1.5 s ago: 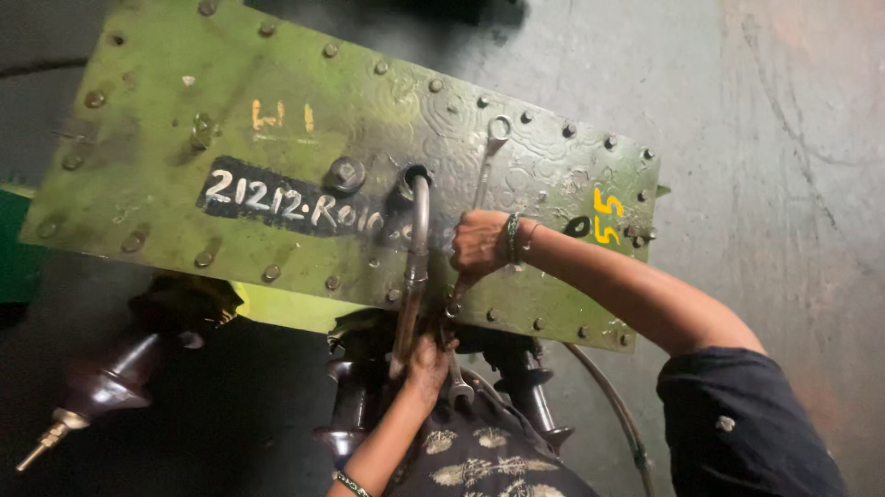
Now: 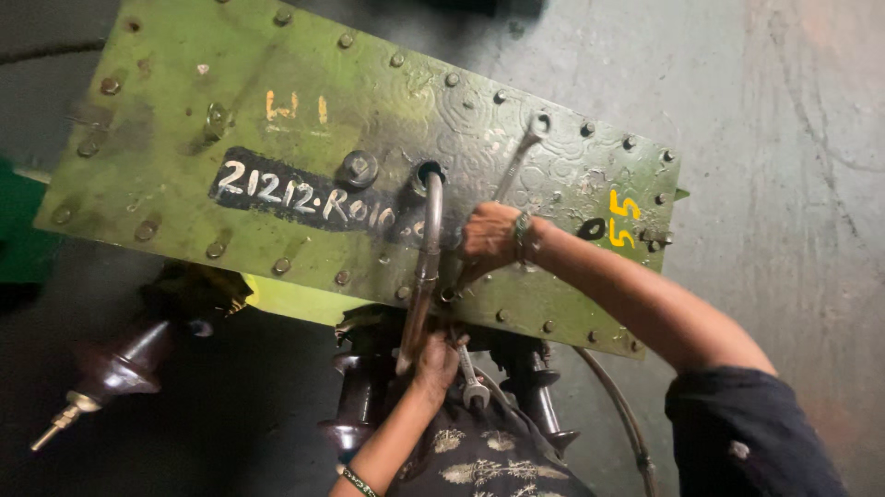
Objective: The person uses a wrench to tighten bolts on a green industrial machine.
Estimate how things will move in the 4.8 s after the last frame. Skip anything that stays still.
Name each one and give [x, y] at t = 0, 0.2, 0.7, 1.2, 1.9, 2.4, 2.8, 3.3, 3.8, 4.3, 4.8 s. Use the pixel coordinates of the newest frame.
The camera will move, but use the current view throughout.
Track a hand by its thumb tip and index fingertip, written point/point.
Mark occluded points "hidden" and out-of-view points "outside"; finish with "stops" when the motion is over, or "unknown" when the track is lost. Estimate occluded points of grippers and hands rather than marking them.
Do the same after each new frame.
long ring wrench: [495, 207] [466, 207] [463, 215] [503, 342] [460, 214] [503, 232] [492, 352] [490, 221] [540, 339] [543, 260] [450, 207]
open-end wrench: [467, 370] [463, 369] [463, 371] [483, 361] [467, 370] [469, 374] [472, 369] [469, 373] [469, 374] [475, 377] [468, 374]
left hand: [446, 321]/[448, 310] [445, 322]/[447, 313] [443, 328]/[448, 325] [446, 335]/[462, 333] [449, 328]/[454, 340] [447, 330]/[453, 335] [461, 337]/[467, 346] [446, 326]/[456, 332] [438, 332]/[453, 335] [445, 326]/[460, 315] [447, 335]/[449, 340]
right hand: [459, 287]/[483, 256] [457, 304]/[480, 265] [463, 293]/[471, 253] [490, 329]/[492, 334] [473, 316]/[484, 270] [473, 301]/[492, 272] [480, 340]/[487, 347] [469, 290]/[493, 263] [488, 315]/[504, 326] [479, 301]/[505, 292] [459, 303]/[461, 258]

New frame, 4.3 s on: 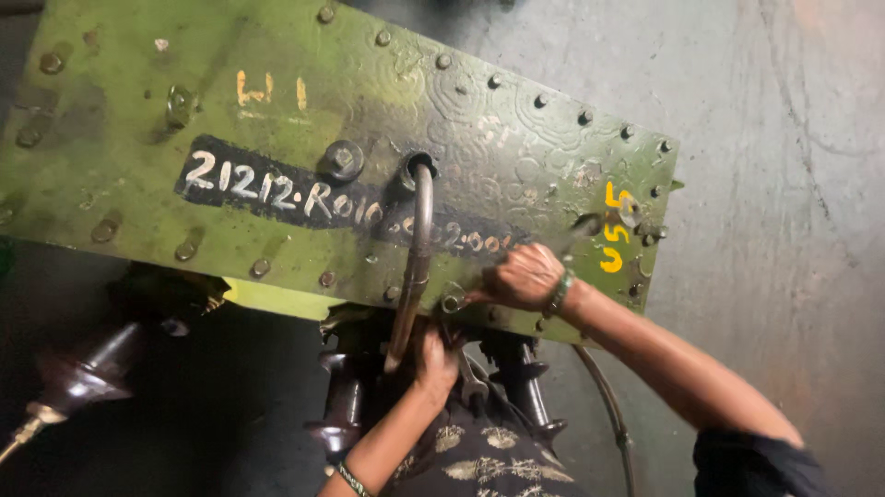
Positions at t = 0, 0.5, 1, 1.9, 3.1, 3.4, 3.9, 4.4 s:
long ring wrench: [539, 258] [442, 201] [482, 354] [459, 202] [465, 214] [485, 207] [494, 215] [534, 339]
open-end wrench: [466, 373] [458, 367] [463, 375] [453, 372] [453, 365] [453, 371] [457, 366] [447, 366]
left hand: [436, 320]/[451, 309] [437, 327]/[438, 333] [443, 324]/[450, 330] [438, 325]/[446, 339] [435, 311]/[441, 310] [441, 326]/[451, 327] [437, 321]/[446, 320] [433, 316]/[437, 316]
right hand: [472, 300]/[499, 290] [451, 302]/[453, 254] [467, 341]/[481, 345] [457, 297]/[471, 256] [456, 303]/[468, 264] [469, 297]/[484, 258] [459, 295]/[480, 261] [478, 315]/[497, 319]

